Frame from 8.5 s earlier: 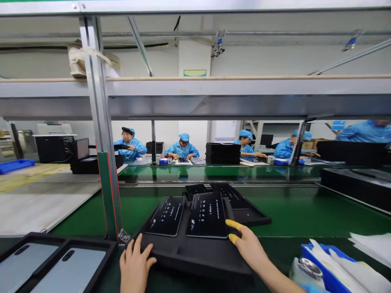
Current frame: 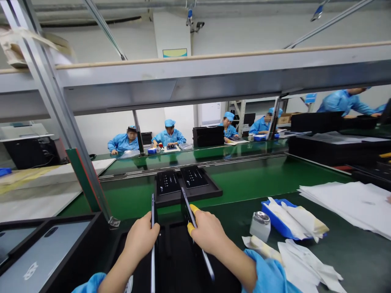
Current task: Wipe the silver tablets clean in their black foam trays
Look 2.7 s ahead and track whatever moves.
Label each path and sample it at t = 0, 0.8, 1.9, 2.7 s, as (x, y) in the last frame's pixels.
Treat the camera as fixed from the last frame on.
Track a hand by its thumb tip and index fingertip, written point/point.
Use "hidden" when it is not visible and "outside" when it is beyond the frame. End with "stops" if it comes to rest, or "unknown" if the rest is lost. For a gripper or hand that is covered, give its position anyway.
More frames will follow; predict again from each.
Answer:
silver tablet: (153, 243) (155, 246) (168, 244) (155, 240)
left hand: (154, 222)/(157, 223) (157, 221)/(158, 219) (175, 249)/(186, 232) (153, 229)/(155, 204)
right hand: (193, 224)/(191, 213) (181, 216)/(171, 204) (186, 206)/(187, 208) (188, 206)/(188, 209)

